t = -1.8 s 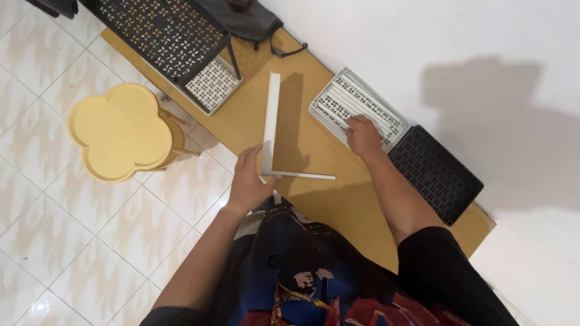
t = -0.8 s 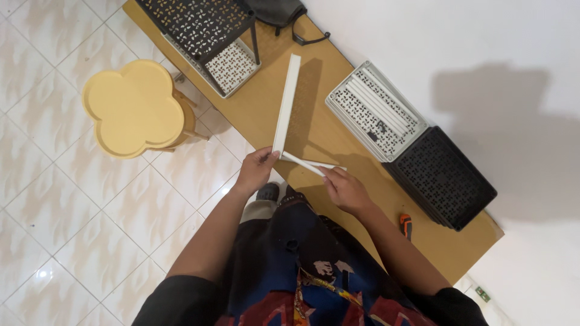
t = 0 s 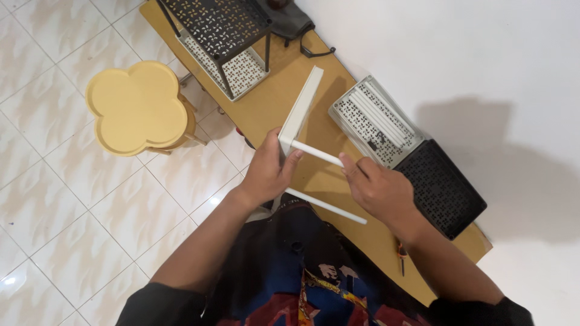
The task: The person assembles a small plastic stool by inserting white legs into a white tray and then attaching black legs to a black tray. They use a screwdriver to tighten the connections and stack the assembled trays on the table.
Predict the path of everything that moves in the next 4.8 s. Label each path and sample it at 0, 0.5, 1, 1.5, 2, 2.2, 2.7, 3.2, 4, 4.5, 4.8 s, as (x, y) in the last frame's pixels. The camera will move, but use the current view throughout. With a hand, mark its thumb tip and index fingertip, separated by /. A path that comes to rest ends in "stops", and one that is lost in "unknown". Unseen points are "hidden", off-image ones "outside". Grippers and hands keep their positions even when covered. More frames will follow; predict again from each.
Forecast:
white perforated tray: (297, 118) (297, 125) (286, 142) (296, 132) (280, 131) (274, 136) (271, 134) (274, 149) (293, 136) stops
white plastic leg: (331, 158) (347, 169) (359, 180) (342, 184) (328, 162) (324, 156) (318, 164) (309, 191) (309, 202) stops
left hand: (299, 150)/(287, 128) (304, 159)/(297, 135) (309, 177)/(303, 154) (303, 172)/(300, 151) (288, 153)/(277, 138) (283, 146)/(274, 135) (269, 156)/(264, 146) (268, 142)/(276, 155) (282, 165)/(278, 140) (282, 165)/(277, 145) (280, 167)/(275, 148)
right hand: (347, 171)/(343, 155) (349, 178)/(337, 175) (326, 174)/(342, 177) (316, 178)/(319, 180) (332, 165)/(338, 166) (362, 148)/(350, 138) (370, 162)/(355, 166) (339, 195)/(335, 195) (339, 186)/(336, 183) (371, 131)/(371, 124) (369, 133)/(370, 127)

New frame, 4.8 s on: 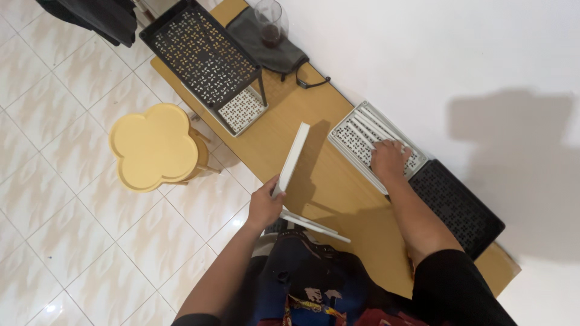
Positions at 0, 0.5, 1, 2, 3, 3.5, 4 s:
white perforated tray: (291, 163) (289, 166) (312, 164) (295, 174) (276, 157) (277, 157) (281, 162)
white plastic leg: (316, 229) (318, 228) (320, 242) (327, 240) (304, 223) (304, 225) (298, 244)
white plastic leg: (381, 140) (346, 141) (356, 140) (318, 174) (306, 197) (307, 200) (318, 209)
left hand: (284, 193)/(278, 174) (280, 192)/(282, 186) (284, 205)/(288, 200) (270, 180)/(281, 183) (261, 168)/(270, 168) (268, 176)/(270, 171) (274, 181)/(272, 173)
right hand: (374, 152)/(375, 147) (352, 156)/(353, 151) (324, 170)/(345, 135) (320, 189)/(310, 183) (327, 217)/(314, 197) (333, 221)/(318, 199) (327, 220)/(319, 204)

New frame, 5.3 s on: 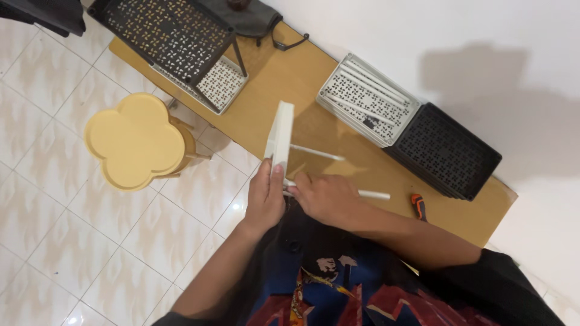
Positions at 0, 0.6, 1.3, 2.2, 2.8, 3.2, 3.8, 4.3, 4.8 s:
white perforated tray: (280, 145) (273, 129) (281, 129) (281, 126) (280, 126) (268, 153) (268, 161) (261, 168) (256, 158)
white plastic leg: hidden hidden hidden (306, 171) (304, 177) (306, 191) (311, 181) (301, 181) hidden
white plastic leg: (337, 190) (314, 177) (308, 180) (312, 185) (313, 187) (314, 209) (314, 237) (321, 242) (312, 230)
white plastic leg: (360, 110) (360, 110) (360, 110) (349, 106) (319, 123) (313, 140) (328, 158) (343, 165) (329, 172)
left hand: (277, 166)/(284, 159) (261, 147)/(268, 154) (268, 135)/(268, 133) (293, 112)/(283, 84) (293, 112)/(282, 96) (284, 140)/(271, 115) (285, 168)/(265, 135) (287, 188)/(260, 148) (298, 184)/(290, 148)
right hand: (290, 190)/(303, 185) (329, 185)/(332, 184) (333, 180)/(337, 187) (349, 111)/(348, 106) (331, 137)/(323, 120) (332, 154)/(320, 135) (333, 163)/(321, 164) (311, 168)/(329, 167) (322, 156)/(324, 170)

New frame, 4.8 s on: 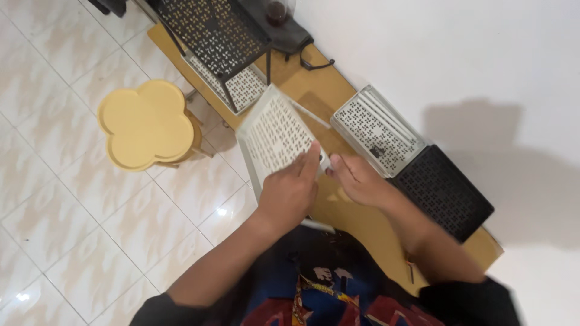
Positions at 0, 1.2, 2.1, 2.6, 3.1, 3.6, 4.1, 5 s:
white perforated tray: (279, 145) (315, 128) (311, 126) (322, 147) (326, 144) (320, 151) (315, 134) (298, 120)
orange and black screwdriver: (410, 265) (410, 265) (410, 265) (410, 265) (410, 265) (410, 265) (404, 235) (351, 170)
left hand: (311, 179)/(314, 143) (294, 164)/(282, 142) (311, 175)/(297, 147) (284, 124)/(274, 114) (284, 107)/(284, 112) (281, 116)/(281, 120) (266, 111)/(271, 121) (250, 145)/(257, 147)
right hand: (337, 160)/(333, 175) (352, 147)/(345, 149) (352, 138)/(348, 145) (361, 137)/(362, 141) (335, 155)/(370, 140) (386, 174)/(392, 166) (396, 246)/(407, 236) (353, 175)/(366, 156)

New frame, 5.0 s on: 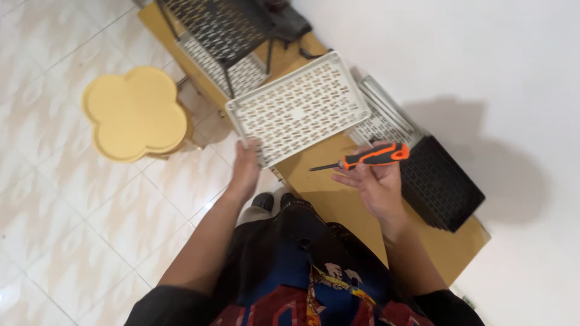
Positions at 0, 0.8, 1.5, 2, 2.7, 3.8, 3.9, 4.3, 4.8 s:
orange and black screwdriver: (367, 158) (279, 157) (288, 163) (287, 161) (290, 163) (386, 154) (380, 155) (368, 157) (348, 152)
left hand: (251, 139)/(257, 140) (277, 145)/(275, 140) (280, 145)/(278, 137) (280, 146)/(277, 136) (279, 146)/(278, 140) (247, 101)/(246, 106) (246, 87)/(242, 87) (324, 176)/(327, 150) (323, 166)/(325, 155)
right hand: (360, 164)/(371, 145) (282, 165)/(281, 139) (283, 163)/(299, 150) (287, 166)/(291, 141) (275, 172)/(287, 151) (372, 156)/(378, 148) (365, 158)/(370, 151) (350, 161)/(354, 151) (333, 159)/(348, 132)

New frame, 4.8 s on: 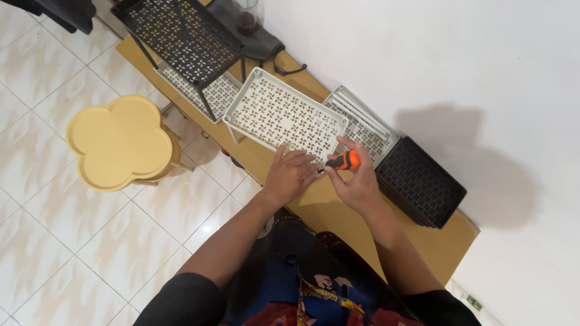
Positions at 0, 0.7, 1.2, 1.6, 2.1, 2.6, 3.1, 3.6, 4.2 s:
orange and black screwdriver: (340, 162) (333, 166) (341, 156) (333, 157) (342, 152) (373, 155) (351, 149) (348, 142) (337, 148)
left hand: (319, 178)/(319, 166) (318, 175)/(317, 165) (318, 173)/(319, 162) (316, 170)/(315, 161) (322, 177)/(319, 163) (286, 182)/(289, 174) (284, 189)/(290, 162) (281, 183)/(288, 167) (283, 183)/(292, 167)
right hand: (327, 170)/(339, 143) (325, 174)/(327, 151) (328, 156)/(341, 144) (318, 158)/(331, 151) (323, 162)/(324, 157) (353, 159)/(354, 152) (329, 156)/(330, 153) (330, 147)/(339, 124) (326, 154)/(333, 132)

